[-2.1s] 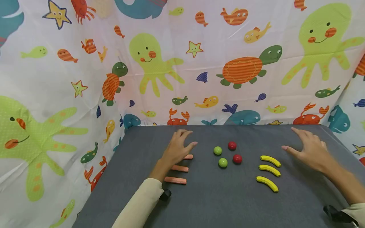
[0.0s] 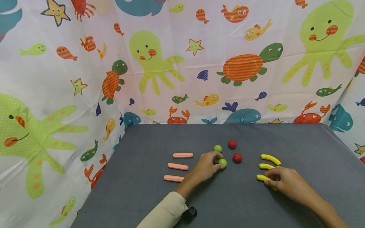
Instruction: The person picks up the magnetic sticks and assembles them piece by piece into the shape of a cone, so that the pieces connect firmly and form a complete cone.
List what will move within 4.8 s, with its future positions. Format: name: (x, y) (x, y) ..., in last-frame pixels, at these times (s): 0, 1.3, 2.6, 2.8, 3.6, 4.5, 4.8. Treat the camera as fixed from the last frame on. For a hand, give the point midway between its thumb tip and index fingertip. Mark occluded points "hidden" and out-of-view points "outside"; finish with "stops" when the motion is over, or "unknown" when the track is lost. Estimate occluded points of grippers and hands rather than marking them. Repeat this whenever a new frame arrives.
yellow curved magnetic stick: (267, 181) (247, 174) (243, 183) (244, 184) (235, 189) (225, 184) (223, 186)
green magnetic ball: (222, 163) (226, 170) (229, 176) (229, 176) (233, 174) (232, 177) (231, 178)
left hand: (224, 161) (229, 169) (231, 175) (231, 175) (232, 173) (230, 177) (231, 177)
right hand: (264, 179) (245, 174) (240, 181) (237, 179) (233, 174) (232, 177) (232, 177)

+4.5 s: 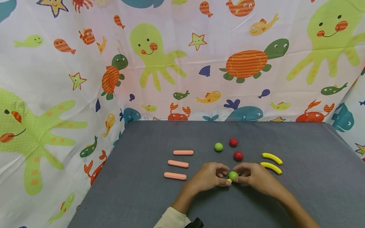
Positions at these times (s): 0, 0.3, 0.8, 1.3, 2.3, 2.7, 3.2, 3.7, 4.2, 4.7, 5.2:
yellow curved magnetic stick: (272, 167) (272, 167) (272, 167) (271, 167) (270, 169) (264, 166) (255, 167) (249, 169) (245, 170) (245, 172) (246, 174)
green magnetic ball: (233, 175) (232, 177) (232, 178) (233, 180) (233, 180) (233, 181) (233, 181) (234, 182) stops
left hand: (231, 176) (232, 176) (233, 177) (234, 179) stops
right hand: (233, 176) (233, 176) (252, 162) (266, 162) (267, 167) (261, 164) (253, 165) (247, 166) (243, 167) stops

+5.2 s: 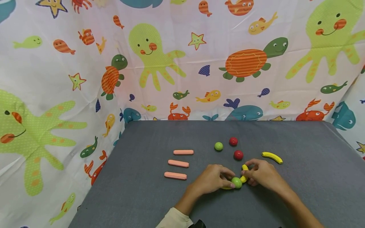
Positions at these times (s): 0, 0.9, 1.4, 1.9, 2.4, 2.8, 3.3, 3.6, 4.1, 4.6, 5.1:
yellow curved magnetic stick: (226, 188) (228, 188) (241, 197) (252, 200) stops
green magnetic ball: (237, 183) (240, 183) (248, 184) (250, 184) stops
left hand: (236, 180) (225, 184) (232, 194) (235, 186) (229, 170) (223, 155) (220, 144) (220, 142) (222, 145) stops

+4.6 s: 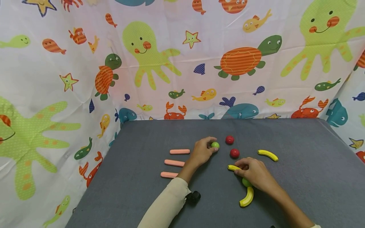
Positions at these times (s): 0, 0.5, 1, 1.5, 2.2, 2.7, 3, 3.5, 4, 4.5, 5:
yellow curved magnetic stick: (249, 198) (249, 198) (246, 198) (245, 198) (244, 199) (243, 200) (242, 200) (242, 200) (242, 200) (240, 202) (228, 200)
yellow curved magnetic stick: (237, 168) (237, 169) (237, 169) (238, 168) (236, 168) (235, 170) (235, 170) (237, 175) (238, 176) (239, 178) (242, 180)
green magnetic ball: (246, 182) (246, 182) (246, 182) (246, 183) (245, 183) (244, 185) (243, 184) (243, 184) (243, 184) (243, 186) (240, 193)
green magnetic ball: (215, 146) (216, 147) (219, 157) (220, 164) (220, 166) (222, 167) (222, 167) (221, 167) (221, 167) (222, 167) (231, 168)
left hand: (218, 143) (220, 145) (223, 156) (224, 163) (224, 165) (225, 166) (224, 166) (228, 169) (239, 197) (236, 204) (223, 196)
right hand: (235, 169) (234, 169) (235, 169) (236, 168) (234, 169) (232, 169) (232, 169) (226, 163) (221, 163) (222, 164) (229, 166)

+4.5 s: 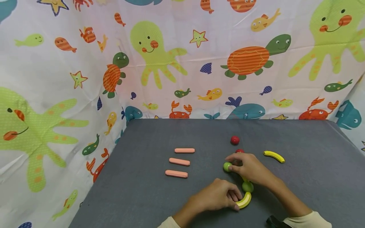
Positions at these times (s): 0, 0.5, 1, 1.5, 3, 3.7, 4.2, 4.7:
yellow curved magnetic stick: (245, 202) (232, 200) (228, 188) (222, 181) (216, 161) stops
yellow curved magnetic stick: (245, 179) (248, 180) (251, 181) (247, 185) (229, 181) (233, 182) hidden hidden
green magnetic ball: (248, 187) (245, 194) (242, 190) (234, 188) (216, 172) hidden hidden hidden
green magnetic ball: (228, 167) (236, 168) (246, 166) (247, 170) (242, 177) stops
left hand: (241, 205) (227, 196) (224, 182) (221, 171) (221, 154) (241, 170) (243, 175) (242, 176)
right hand: (227, 164) (234, 166) (243, 165) (244, 168) (241, 176) (249, 153) (259, 144) (267, 146)

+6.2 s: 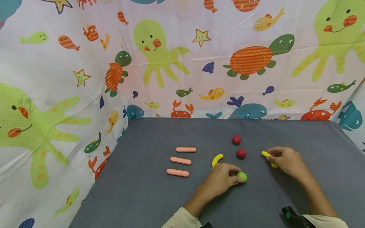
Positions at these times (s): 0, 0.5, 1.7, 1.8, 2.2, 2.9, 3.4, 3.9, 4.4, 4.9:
yellow curved magnetic stick: (216, 160) (216, 160) (216, 160) (216, 160) (216, 160) (217, 159) (219, 168) (224, 174) stops
yellow curved magnetic stick: (235, 184) (234, 183) hidden hidden (234, 182) (228, 182) (237, 187) (245, 190) stops
yellow curved magnetic stick: (270, 158) (260, 159) (249, 165) stops
green magnetic ball: hidden hidden hidden hidden hidden (217, 171) (223, 180) (229, 186) stops
green magnetic ball: (242, 177) (241, 177) (241, 177) (241, 177) (242, 178) (242, 178) (249, 180) (254, 180) stops
left hand: (243, 176) (242, 175) (242, 176) (242, 176) (241, 169) (218, 158) (222, 163) (226, 169) stops
right hand: (267, 155) (257, 155) (246, 160) (246, 160) (247, 161) (246, 164) (247, 165) (245, 164) (246, 166) (247, 166)

